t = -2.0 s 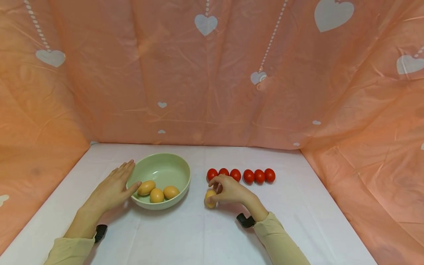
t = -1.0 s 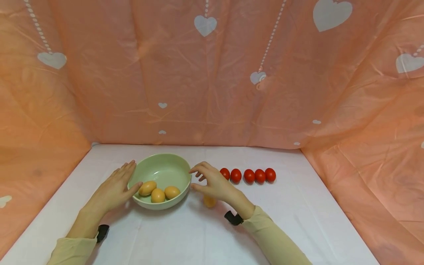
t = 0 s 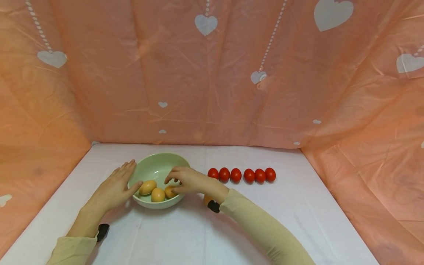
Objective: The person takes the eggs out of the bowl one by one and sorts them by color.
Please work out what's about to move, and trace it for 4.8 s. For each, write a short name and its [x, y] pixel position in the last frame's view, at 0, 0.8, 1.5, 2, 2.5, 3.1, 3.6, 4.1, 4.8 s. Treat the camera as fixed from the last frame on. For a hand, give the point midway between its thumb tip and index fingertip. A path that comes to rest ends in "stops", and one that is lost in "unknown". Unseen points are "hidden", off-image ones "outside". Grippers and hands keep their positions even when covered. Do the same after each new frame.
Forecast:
yellow egg: [172, 192] [171, 191] [171, 189] [170, 182] [172, 175] [189, 169] [206, 172] [219, 174] [225, 186]
right hand: [166, 188] [165, 191] [164, 190] [165, 182] [166, 175] [183, 169] [201, 170] [214, 172] [221, 184]

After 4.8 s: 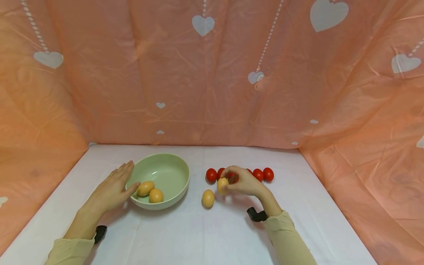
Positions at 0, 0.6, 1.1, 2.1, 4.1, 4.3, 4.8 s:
yellow egg: [223, 186] [221, 195] [221, 196] [221, 196] hidden [218, 195] [218, 195]
right hand: [220, 184] [218, 193] [217, 193] [217, 193] [172, 178] [164, 182] [152, 188]

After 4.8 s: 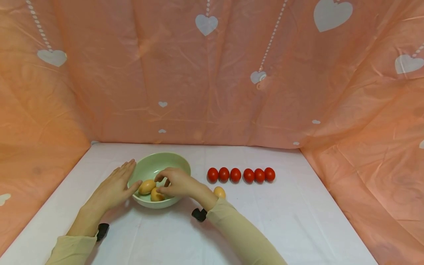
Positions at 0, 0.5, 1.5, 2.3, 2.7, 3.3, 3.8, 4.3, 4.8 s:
yellow egg: [157, 194] [157, 194] [157, 191] [158, 178] [161, 175] [173, 171] [192, 170] [208, 173] [224, 179]
right hand: [154, 187] [150, 192] [151, 188] [152, 176] [156, 175] [170, 171] [189, 169] [205, 171] [220, 175]

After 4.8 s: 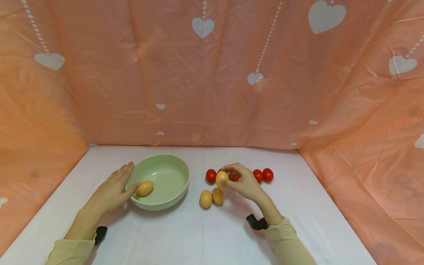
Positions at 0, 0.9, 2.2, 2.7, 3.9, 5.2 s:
yellow egg: [222, 180] [231, 195] stops
right hand: [219, 177] [226, 191] [227, 185] [220, 175] [169, 177] [140, 185]

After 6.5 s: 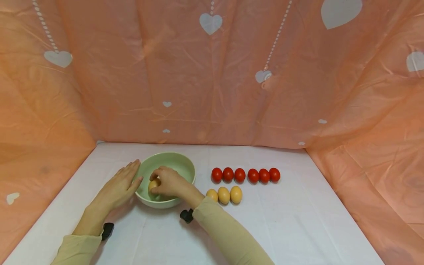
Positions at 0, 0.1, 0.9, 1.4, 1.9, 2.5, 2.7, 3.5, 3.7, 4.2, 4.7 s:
yellow egg: [154, 186] [155, 184] [159, 175] [163, 172] [178, 170] [204, 171] [213, 171] [249, 179] [251, 185] [250, 196] [249, 196]
right hand: [149, 186] [149, 184] [154, 175] [159, 173] [174, 173] [200, 172] [210, 172] [245, 180] [247, 185] [246, 196] [244, 195]

